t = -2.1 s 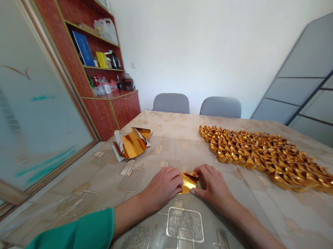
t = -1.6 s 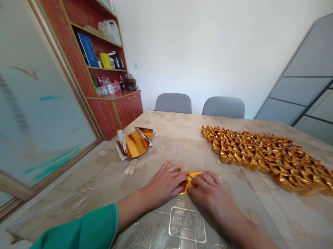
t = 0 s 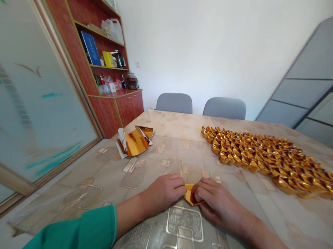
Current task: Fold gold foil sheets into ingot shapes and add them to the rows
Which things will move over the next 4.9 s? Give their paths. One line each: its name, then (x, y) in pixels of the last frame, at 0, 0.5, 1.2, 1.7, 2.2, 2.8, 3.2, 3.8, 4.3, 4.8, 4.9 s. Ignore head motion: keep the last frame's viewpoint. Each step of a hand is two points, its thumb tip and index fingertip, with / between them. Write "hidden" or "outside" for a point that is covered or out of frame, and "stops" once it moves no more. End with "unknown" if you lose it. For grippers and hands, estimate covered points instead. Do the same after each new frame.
folded gold foil sheet: (190, 194) (187, 192) (189, 189) (188, 190) (188, 190) (189, 190) (189, 188) (190, 190) (187, 189) (193, 185) (193, 183)
left hand: (185, 193)/(180, 196) (181, 208)/(186, 201) (182, 208)/(188, 195) (181, 211)/(187, 198) (180, 211)/(186, 195) (182, 209)/(183, 200) (182, 207)/(192, 198) (185, 193)/(186, 193) (181, 189)/(184, 185) (188, 185)/(186, 188) (190, 182)/(185, 185)
right hand: (201, 201)/(198, 206) (196, 199)/(193, 202) (193, 186)/(193, 191) (192, 186)/(194, 189) (192, 187)/(194, 189) (191, 187)/(193, 189) (192, 188)/(193, 189) (197, 185)/(193, 188) (196, 184)/(195, 188) (197, 178)/(199, 182) (203, 172)/(204, 178)

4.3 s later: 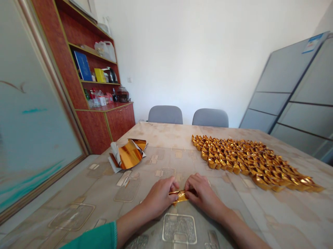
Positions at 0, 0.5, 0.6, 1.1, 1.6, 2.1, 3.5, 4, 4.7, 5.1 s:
folded gold foil sheet: (181, 196) (186, 191) (186, 189) (185, 185) (184, 184) (183, 185) (186, 190) (188, 195) (188, 186) (181, 187)
left hand: (176, 197)/(178, 193) (182, 191)/(180, 194) (183, 188)/(179, 192) (184, 183)/(177, 189) (184, 183)/(178, 188) (183, 183)/(177, 188) (180, 193)/(180, 188) (181, 191)/(185, 197) (179, 180)/(181, 180) (182, 184)/(181, 183)
right hand: (189, 191)/(188, 194) (189, 184)/(191, 188) (194, 177)/(195, 183) (187, 184)/(188, 192) (189, 181)/(190, 189) (187, 191)/(183, 189) (192, 190)/(193, 192) (193, 193)/(195, 199) (195, 192)/(194, 195) (189, 195)/(185, 193)

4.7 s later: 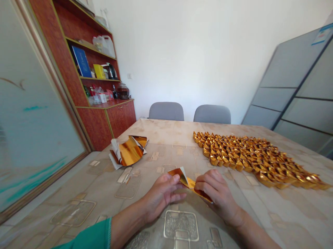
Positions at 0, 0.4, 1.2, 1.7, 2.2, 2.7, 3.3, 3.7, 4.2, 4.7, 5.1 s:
folded gold foil sheet: (189, 183) (183, 184) (184, 185) (181, 185) (182, 186) (182, 186) (182, 186) (180, 181) (180, 178) stops
left hand: (181, 177)/(183, 176) (183, 181)/(182, 180) (182, 181)/(182, 178) (184, 183)/(181, 180) (184, 183)/(181, 180) (184, 184)/(181, 183) (185, 186)/(184, 183) (186, 184)/(184, 182) (184, 182)/(183, 178) stops
right hand: (197, 189)/(196, 192) (190, 192)/(186, 190) (194, 189)/(192, 193) (190, 191)/(185, 191) (189, 195)/(185, 191) (188, 195)/(187, 192) (190, 198)/(186, 196) (187, 187)/(189, 191) (188, 179)/(190, 187) stops

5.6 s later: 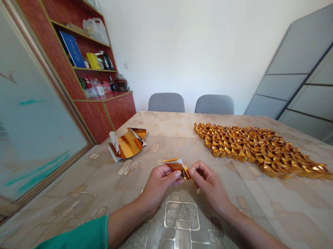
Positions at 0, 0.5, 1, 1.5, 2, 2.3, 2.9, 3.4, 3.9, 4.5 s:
folded gold foil sheet: (182, 169) (181, 169) (181, 171) (181, 172) (180, 171) (179, 171) (179, 171) (175, 167) (176, 168) (177, 170)
left hand: (184, 172)/(186, 170) (185, 174)/(185, 173) (183, 174)/(183, 172) (184, 176)/(183, 174) (183, 174)/(180, 170) (182, 173)/(182, 170) (182, 172)/(180, 169) (176, 167)/(173, 163) (177, 170)/(175, 166) (180, 171)/(177, 167)
right hand: (190, 169)/(192, 177) (186, 176)/(189, 181) (184, 178)/(190, 180) (182, 180)/(189, 179) (183, 181)/(190, 180) (183, 180)/(190, 180) (182, 180)/(189, 183) (184, 173)/(185, 175) (179, 174)/(184, 177) (179, 179)/(184, 180)

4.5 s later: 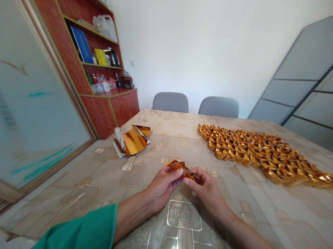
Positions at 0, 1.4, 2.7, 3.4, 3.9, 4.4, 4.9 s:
left hand: (185, 171)/(182, 167) (187, 171)/(183, 168) (188, 173)/(181, 171) (187, 172)/(180, 170) (187, 173)/(175, 170) (185, 168)/(176, 167) (184, 168)/(178, 163)
right hand: (184, 178)/(188, 180) (184, 182)/(188, 175) (183, 186)/(183, 188) (184, 181)/(189, 179) (185, 177)/(189, 175) (184, 177)/(186, 184) (185, 175)/(189, 186)

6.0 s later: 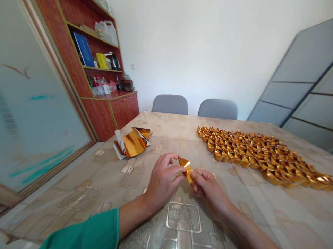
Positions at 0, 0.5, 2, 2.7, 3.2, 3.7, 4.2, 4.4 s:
folded gold foil sheet: (186, 169) (181, 170) (184, 177) (183, 172) stops
left hand: (182, 174)/(188, 171) (181, 167)/(178, 170) (184, 172)/(178, 173) (183, 171)/(177, 173) (188, 175)/(183, 175) (189, 176)/(184, 178) (188, 176)/(183, 177) (187, 174)/(182, 175)
right hand: (190, 171)/(193, 183) (187, 175)/(185, 173) (186, 186)/(185, 184) (187, 186)/(183, 187) (189, 174)/(192, 181) stops

